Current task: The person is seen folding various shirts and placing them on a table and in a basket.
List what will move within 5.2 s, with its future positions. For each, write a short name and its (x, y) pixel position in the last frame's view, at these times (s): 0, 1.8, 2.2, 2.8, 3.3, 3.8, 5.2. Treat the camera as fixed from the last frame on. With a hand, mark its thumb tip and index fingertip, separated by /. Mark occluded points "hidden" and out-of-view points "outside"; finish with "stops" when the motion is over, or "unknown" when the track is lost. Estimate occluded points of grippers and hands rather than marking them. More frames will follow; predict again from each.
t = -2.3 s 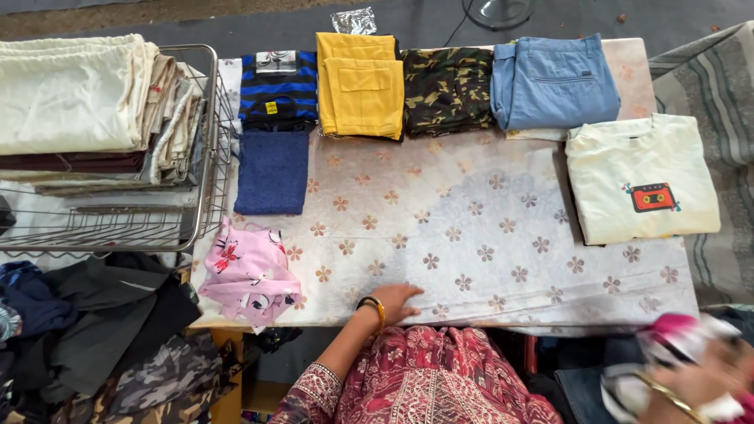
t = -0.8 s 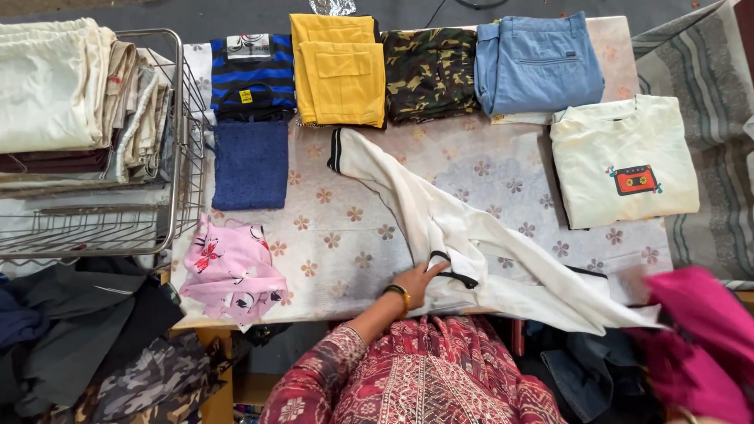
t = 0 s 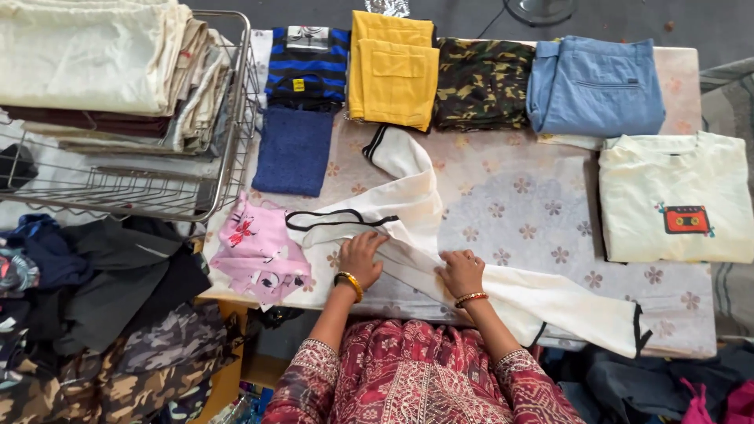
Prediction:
white long-sleeve shirt with black trim: (442, 253) (540, 159) (579, 193) (415, 191) (427, 203) (444, 190) (446, 182)
left hand: (378, 261)/(384, 238) (381, 243)/(379, 211) (490, 331)/(508, 308) (325, 228)/(315, 211) (355, 251)/(340, 230) (384, 213)/(356, 194) (350, 226)/(354, 227)
right hand: (434, 275)/(444, 251) (643, 34)/outside outside (352, 144)/(356, 107) (483, 255)/(489, 243) (521, 208)/(526, 212) (488, 299)/(482, 277)

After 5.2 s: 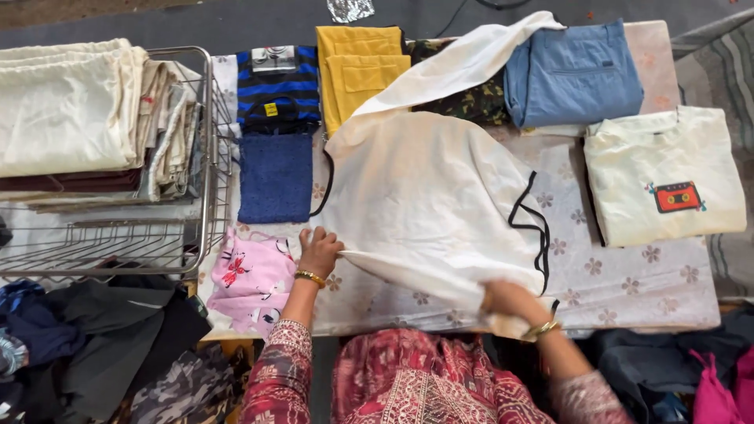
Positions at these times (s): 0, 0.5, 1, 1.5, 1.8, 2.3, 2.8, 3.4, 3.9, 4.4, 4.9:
white long-sleeve shirt with black trim: (430, 194) (429, 183) (423, 185) (448, 183) (441, 203) (438, 199) (448, 201) (453, 215) (443, 215) (434, 206) (446, 216)
left hand: (337, 250)/(342, 251) (336, 258)/(330, 244) (326, 244)/(319, 231) (328, 253)/(326, 243) (332, 280)/(322, 270) (329, 258)/(324, 246) (328, 261)/(328, 245) (342, 276)/(333, 257) (367, 272)/(365, 270) (355, 271)/(357, 278) (353, 259)/(355, 274)
right hand: (484, 311)/(476, 287) (513, 258)/(509, 234) (547, 244)/(545, 232) (595, 257)/(591, 241) (564, 276)/(559, 267) (540, 269)/(539, 259) (587, 241)/(588, 242) (558, 256)/(578, 247) (473, 227)/(471, 215) (448, 132)/(454, 119) (560, 249)/(568, 240)

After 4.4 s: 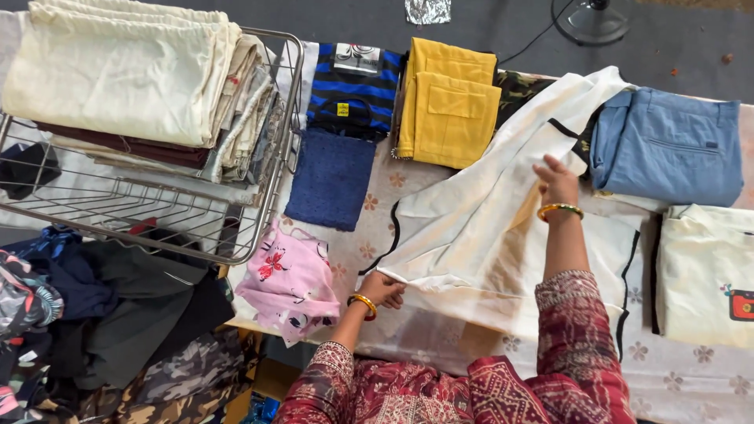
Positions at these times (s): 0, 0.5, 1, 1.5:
white long-sleeve shirt with black trim: (501, 241) (507, 253) (509, 252) (526, 249)
left hand: (403, 285)/(402, 292) (403, 273)/(400, 288) (405, 266)/(403, 286) (403, 272)/(402, 282)
right hand: (533, 171)/(541, 158) (621, 315)/(631, 308) (577, 256)/(559, 237) (712, 304)/(709, 301)

